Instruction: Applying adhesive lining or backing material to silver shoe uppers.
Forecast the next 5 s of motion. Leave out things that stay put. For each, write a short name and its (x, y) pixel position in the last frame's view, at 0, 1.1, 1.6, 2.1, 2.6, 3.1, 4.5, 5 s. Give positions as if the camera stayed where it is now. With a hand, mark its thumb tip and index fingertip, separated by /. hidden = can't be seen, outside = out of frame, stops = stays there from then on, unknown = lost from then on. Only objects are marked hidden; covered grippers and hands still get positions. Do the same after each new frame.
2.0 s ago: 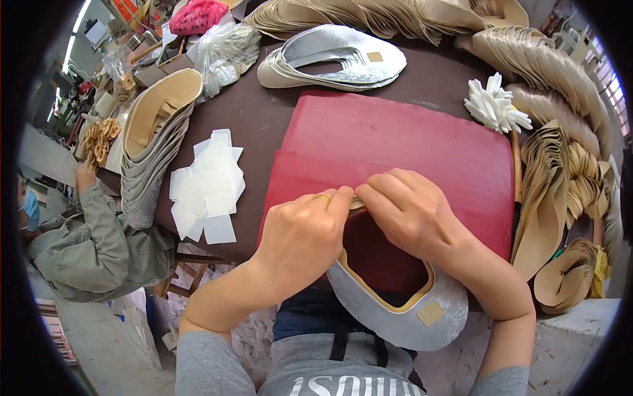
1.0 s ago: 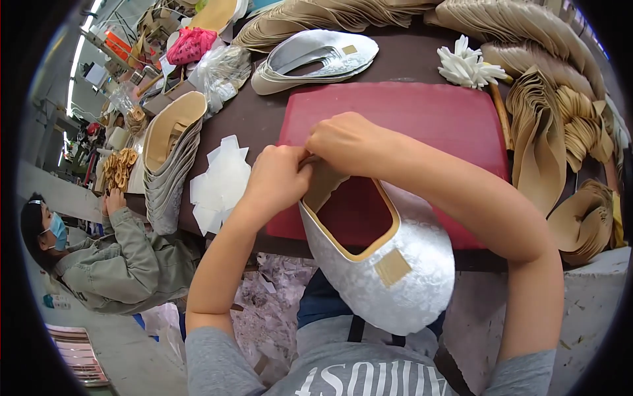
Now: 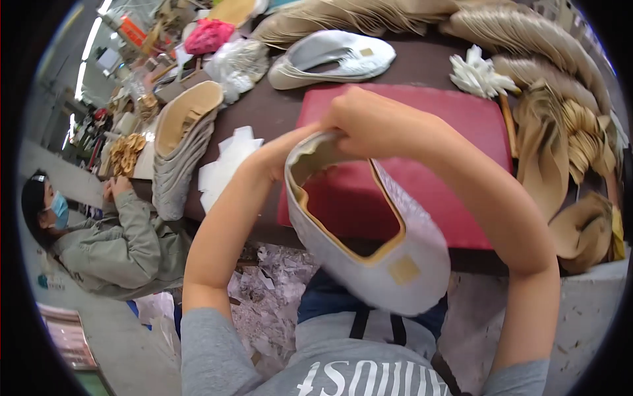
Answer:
silver shoe upper with tan lining: (366, 238) (195, 116) (192, 120) stops
silver shoe upper with white inside: (334, 53) (322, 48) (324, 8) (332, 146) (332, 146) (332, 146) (314, 114) (313, 111)
white adhesive backing sheet: hidden hidden hidden hidden (215, 182) (308, 121) (325, 114) (331, 100)
left hand: (328, 128)/(341, 147) (177, 136)/(178, 129) (304, 84)/(307, 67) (217, 186)/(218, 170) (209, 186)/(212, 180) (230, 227)/(244, 206) (258, 176)/(287, 147) (253, 157)/(282, 129)
right hand: (349, 150)/(344, 143) (343, 61)/(341, 58) outside (248, 151)/(243, 149) (230, 188)/(230, 185) (319, 168)/(312, 148) (373, 194)/(383, 154) (375, 182)/(392, 144)

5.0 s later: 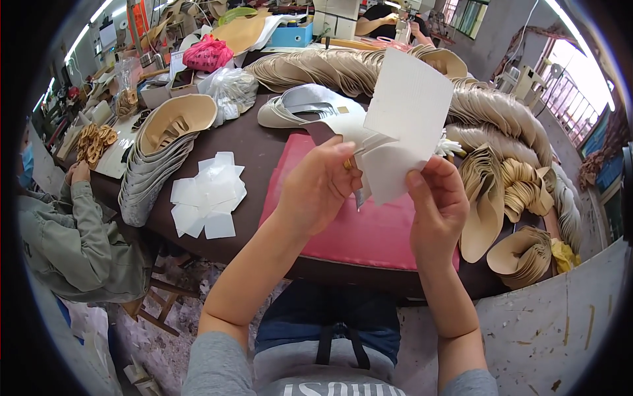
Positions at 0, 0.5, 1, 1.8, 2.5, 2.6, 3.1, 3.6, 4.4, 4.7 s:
silver shoe upper with white inside: (344, 134) (345, 142) (356, 149) (355, 154) (358, 146) (349, 153) (341, 133) (323, 136) (339, 140) (339, 151)
white adhesive backing sheet: (404, 124) (398, 146) (404, 198) (382, 194) (397, 189) (342, 262) (413, 138) (376, 133) (387, 190) (369, 186)
left hand: (345, 145)/(371, 132) (376, 177)/(376, 172) (400, 209)/(393, 210) (376, 193)/(365, 190) (348, 111)/(360, 128) (328, 102)/(342, 115) (355, 166)/(365, 146) (346, 163)/(361, 150) (388, 200)/(378, 205) (376, 181)/(367, 186)
right hand: (411, 177)/(421, 156) (423, 184)/(460, 127) (429, 169)/(419, 155) (401, 199)/(401, 181) (408, 188)/(418, 163) (385, 241)/(387, 230) (407, 168)/(420, 156) (379, 167)/(391, 145) (411, 171)/(394, 146) (406, 178)/(396, 173)

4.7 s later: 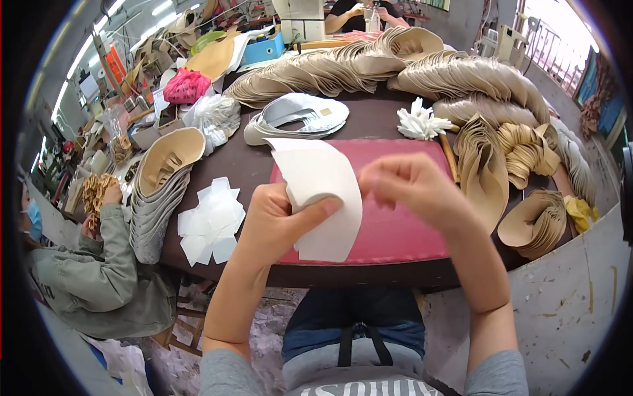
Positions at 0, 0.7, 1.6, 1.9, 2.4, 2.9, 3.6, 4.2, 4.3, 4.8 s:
silver shoe upper with white inside: (307, 168) (317, 159) (313, 160) (318, 157) (316, 195) (339, 210) (330, 224) (305, 224) (285, 238) (305, 249)
white adhesive backing sheet: (326, 203) (337, 203) (356, 202) (355, 216) (343, 223) (348, 224) (336, 234) (332, 221) (343, 227) hidden
left hand: (331, 198)/(327, 202) (341, 180)/(338, 150) (285, 139)/(321, 129) (288, 156)/(315, 136) (273, 190)/(270, 186) (315, 229)/(317, 225) (293, 260)/(298, 242) (316, 313)/(337, 298) (333, 261)/(370, 273) (306, 205)/(322, 197)
right hand: (365, 187)/(357, 182) (365, 214)/(366, 212) (369, 208)/(374, 172) (364, 198)/(363, 178) (362, 209)/(359, 203) (385, 211)/(374, 216) (368, 221)/(364, 214) (372, 201)/(352, 202) (360, 210)/(344, 212) (380, 208)/(371, 199)

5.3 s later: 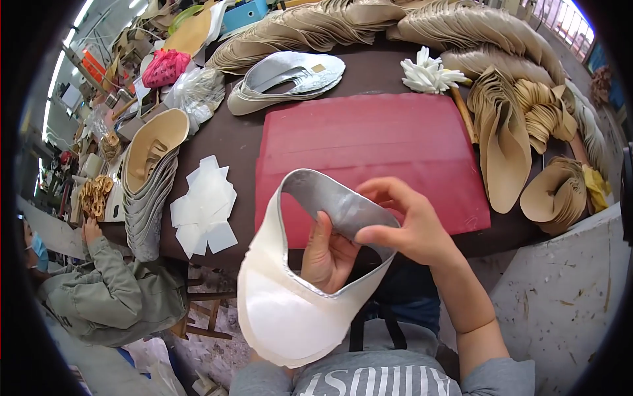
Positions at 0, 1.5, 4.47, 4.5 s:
silver shoe upper with white inside: (307, 272) (347, 167) (333, 157) (331, 156)
white adhesive backing sheet: hidden (337, 163) (358, 117) (355, 117)
small white reinforcement strip: hidden (424, 46) (375, 93) (375, 93)
left hand: (311, 217)/(331, 202) (357, 206)/(358, 166) (310, 177)/(284, 141) (307, 178)/(272, 140)
right hand: (365, 219)/(360, 195) (423, 46)/(424, 44) (381, 105)/(387, 96) (384, 101)/(391, 93)

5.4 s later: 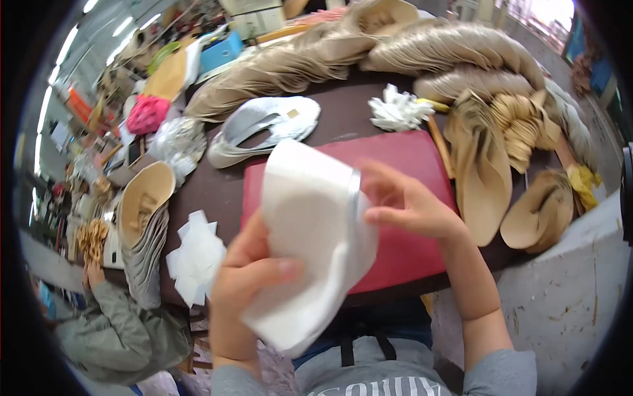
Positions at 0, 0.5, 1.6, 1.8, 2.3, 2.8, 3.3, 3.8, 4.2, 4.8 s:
silver shoe upper with white inside: (312, 243) (363, 264) (363, 264) (352, 237) (319, 212) (313, 211) (310, 218) (308, 227) (298, 229) (302, 233)
tan shoe lining: (482, 178) (482, 178) (357, 225) (351, 250) (356, 252) (358, 252) (354, 262) (350, 263) (343, 268) (331, 262)
left hand: (294, 270)/(292, 194) (393, 237)/(410, 214) (325, 228)/(316, 207) (330, 259)/(317, 236) (337, 269)/(322, 249) (335, 270)/(322, 250) (375, 304)/(378, 282) (378, 294)/(375, 272) (376, 297)/(372, 274) (370, 280)/(368, 257)
right hand: (369, 206)/(360, 190) (483, 208)/(491, 196) (387, 194)/(388, 185) (378, 240)/(376, 224) (383, 253)/(379, 236) (386, 254)/(381, 238) (388, 232)/(379, 224) (384, 224)/(378, 216) (381, 227)/(375, 220) (383, 229)/(379, 224)

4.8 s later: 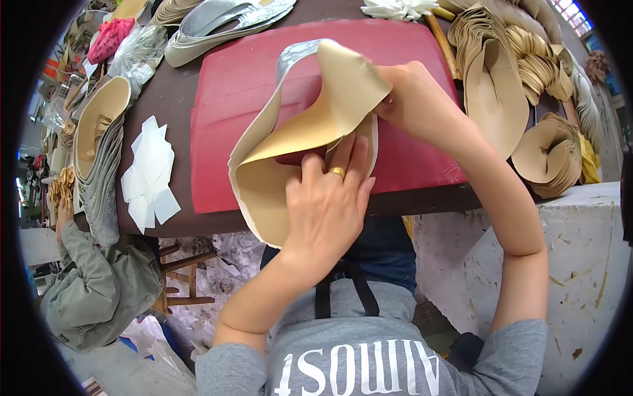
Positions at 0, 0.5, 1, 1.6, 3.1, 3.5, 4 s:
silver shoe upper with white inside: (265, 129) (281, 125) (282, 82) (318, 109) (250, 227) (300, 67) (240, 107)
tan shoe lining: (297, 158) (285, 173) (281, 149) (364, 65) (269, 204) (276, 211) (321, 152)
left hand: (354, 184)/(352, 146) (357, 171)/(353, 138) (368, 141)/(359, 117) (375, 125)/(360, 105) (317, 61)/(337, 59) (277, 10)/(274, 17) (250, 190)/(254, 159)
right hand: (378, 102)/(372, 94) (384, 88)/(380, 86) (396, 79)/(394, 77) (415, 75)/(410, 63) (336, 90)/(321, 83) (349, 275)/(340, 275) (403, 187)/(386, 165)

